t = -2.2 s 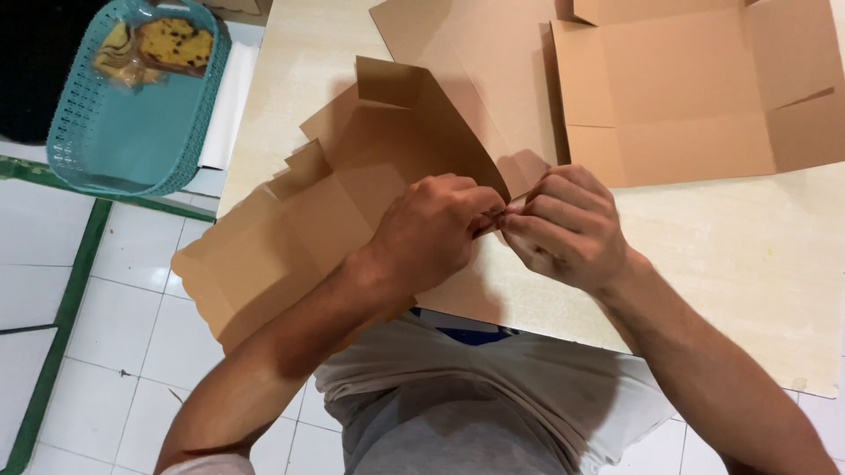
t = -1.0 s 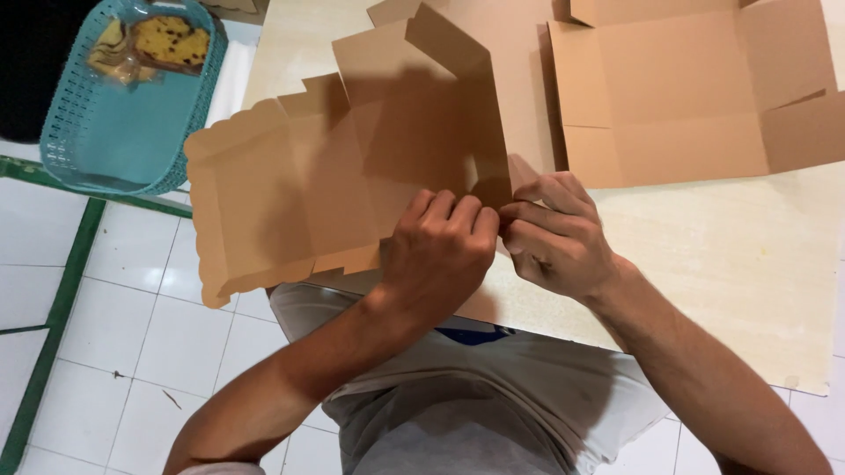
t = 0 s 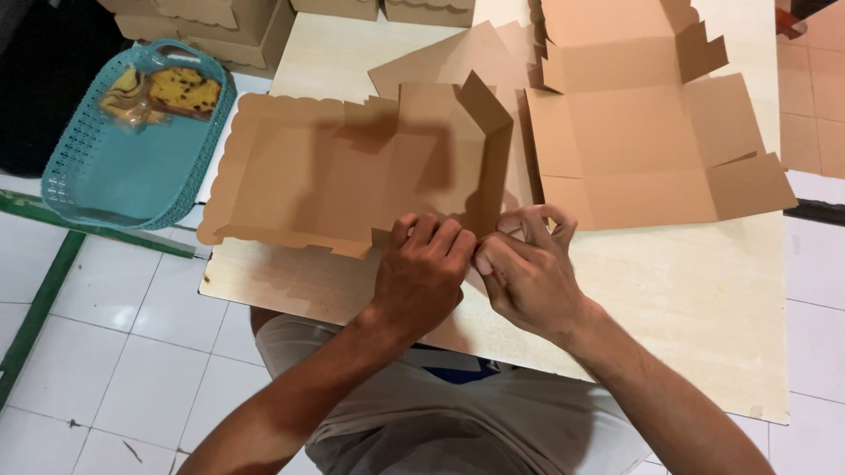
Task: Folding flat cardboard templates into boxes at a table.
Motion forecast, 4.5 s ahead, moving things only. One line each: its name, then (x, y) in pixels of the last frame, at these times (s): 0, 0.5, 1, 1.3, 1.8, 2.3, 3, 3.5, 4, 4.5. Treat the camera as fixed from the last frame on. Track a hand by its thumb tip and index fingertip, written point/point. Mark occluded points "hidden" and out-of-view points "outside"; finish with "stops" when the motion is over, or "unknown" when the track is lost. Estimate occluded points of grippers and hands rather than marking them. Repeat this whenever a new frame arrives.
brown cardboard box with scalloped lid: (359, 169) (362, 173) (368, 174) (362, 171) (371, 178) (383, 182) (376, 152) (507, 170) (516, 173) (517, 172)
left hand: (446, 252)/(460, 253) (453, 252)/(459, 257) (430, 272)/(419, 287) (485, 345)/(447, 268) (349, 311)/(379, 302) (403, 304)/(411, 309) (301, 319)/(326, 306) (427, 259)/(416, 258) (437, 257)/(434, 262) (448, 253)/(442, 261)
right hand: (483, 252)/(492, 276) (476, 249)/(491, 270) (558, 194)/(583, 203) (569, 185)/(580, 196) (533, 206)/(528, 204) (472, 265)/(463, 272) (357, 345)/(363, 344) (460, 285)/(471, 298) (440, 283)/(445, 284) (446, 282)/(453, 291)

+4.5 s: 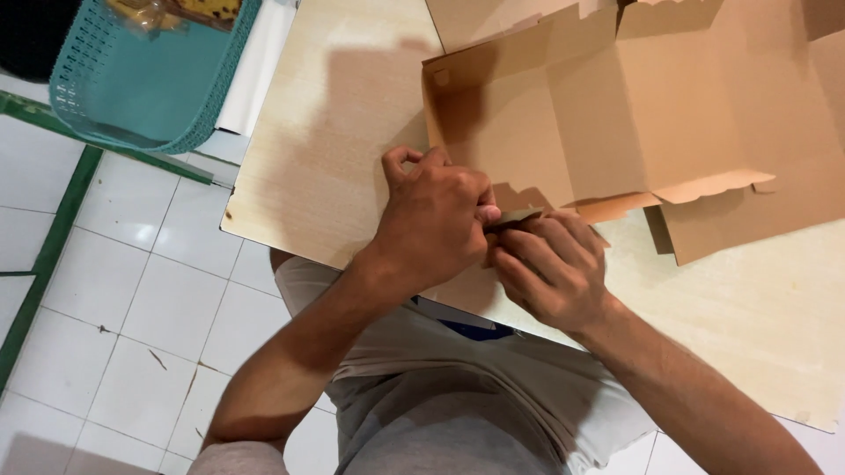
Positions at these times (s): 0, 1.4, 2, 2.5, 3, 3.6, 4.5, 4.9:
brown cardboard box with scalloped lid: (594, 125) (596, 118) (598, 113) (599, 113) (595, 110) (604, 117) (583, 109) (566, 116)
left hand: (493, 213)/(484, 221) (514, 219)/(502, 225) (505, 214)/(500, 224) (506, 220)/(505, 229) (502, 218)/(495, 205) (491, 214)/(501, 204) (488, 242)/(490, 231) (453, 222)/(452, 231)
right hand: (492, 248)/(496, 257) (511, 229)/(513, 253) (516, 227)/(516, 252) (513, 225)/(520, 253) (516, 218)/(517, 223) (494, 229)/(498, 233) (532, 220)/(525, 254) (531, 231)/(556, 209)

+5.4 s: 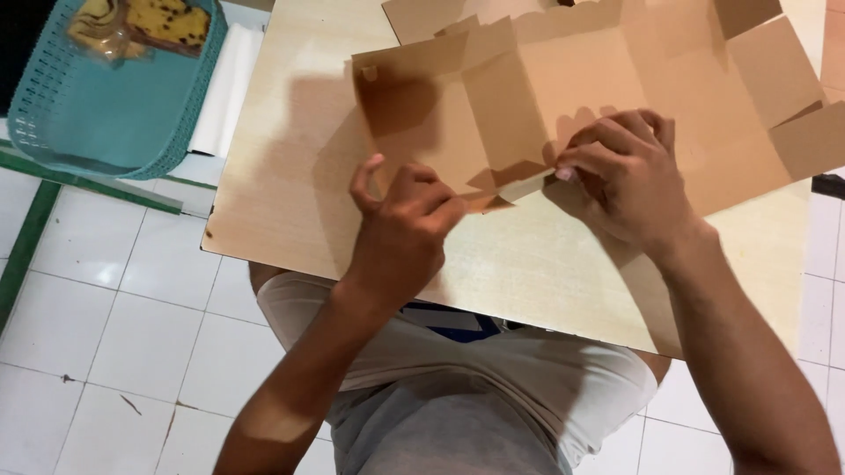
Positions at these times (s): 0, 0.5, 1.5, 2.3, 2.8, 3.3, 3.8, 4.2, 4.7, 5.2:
brown cardboard box with scalloped lid: (508, 112) (482, 92) (510, 107) (500, 105) (509, 99) (493, 101) (495, 99) (495, 93) (509, 89) (506, 96)
left hand: (428, 210)/(463, 211) (420, 202)/(458, 200) (459, 190)/(465, 201) (482, 192)/(488, 197) (499, 173)/(498, 182) (489, 169)/(472, 183) (493, 167)/(470, 177) (495, 163)/(478, 174) (508, 164)/(496, 180) (520, 171)/(516, 171)
right hand: (550, 184)/(556, 165) (494, 170)/(484, 159) (500, 194)/(529, 198) (501, 198)/(504, 214) (492, 193)/(486, 209) (493, 191)/(494, 218) (496, 191)/(500, 220) (505, 189)/(507, 218) (516, 186)/(519, 218) (537, 172)/(535, 197)

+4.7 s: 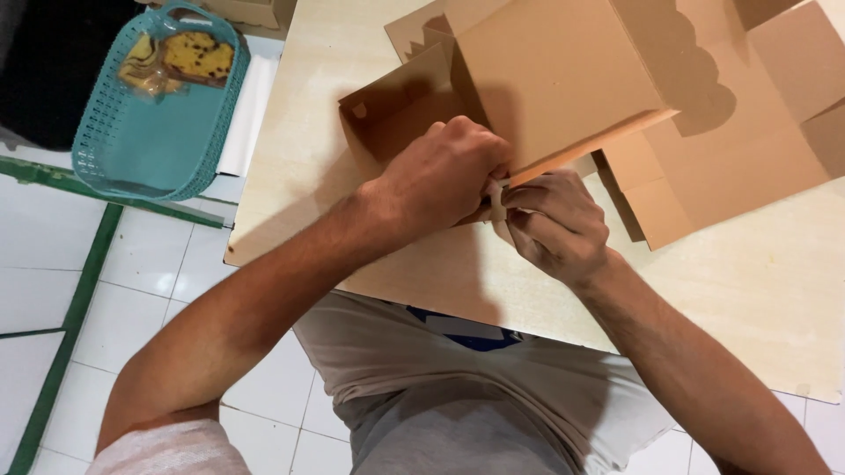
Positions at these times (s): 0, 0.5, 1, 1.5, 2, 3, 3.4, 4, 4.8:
brown cardboard box with scalloped lid: (495, 103) (492, 110) (501, 117) (501, 123) (500, 128) (494, 126) (482, 135) (483, 133) (489, 134)
left hand: (501, 175)/(488, 192) (512, 182)/(507, 182) (521, 186)/(518, 184) (514, 192)/(517, 197) (514, 197)/(517, 207) (514, 214)/(507, 213) (504, 213)/(492, 210) (492, 212)/(489, 212) (482, 213)/(478, 211)
right hand: (505, 197)/(510, 228) (525, 183)/(524, 207) (538, 183)/(548, 214) (525, 193)/(533, 215) (532, 195)/(540, 217) (530, 196)/(538, 216) (525, 200)/(529, 228) (519, 199)/(536, 210) (520, 212)/(535, 222)

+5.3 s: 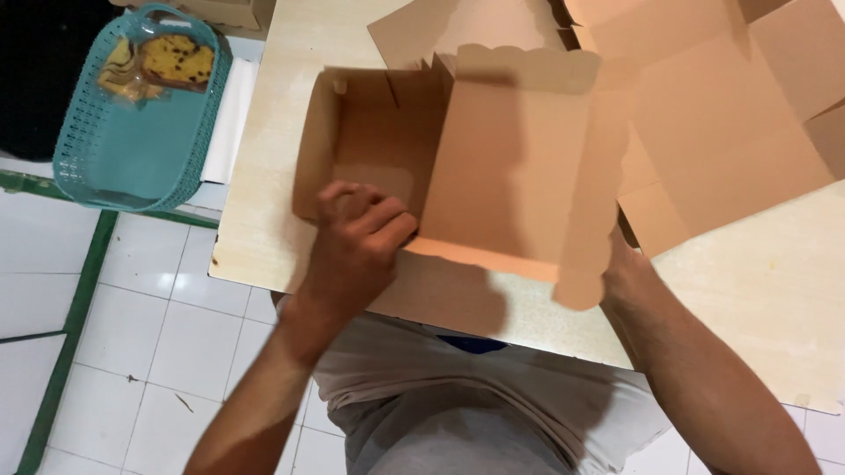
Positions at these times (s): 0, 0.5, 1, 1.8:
brown cardboard box with scalloped lid: (456, 165) (379, 220) (365, 232) (290, 178)
left hand: (396, 217)/(403, 239) (186, 206)/(181, 169) (481, 231)/(429, 215) (379, 208)/(358, 230)
right hand: (515, 198)/(543, 185) (498, 196)/(521, 153) (499, 222)/(492, 207) (499, 202)/(501, 204)

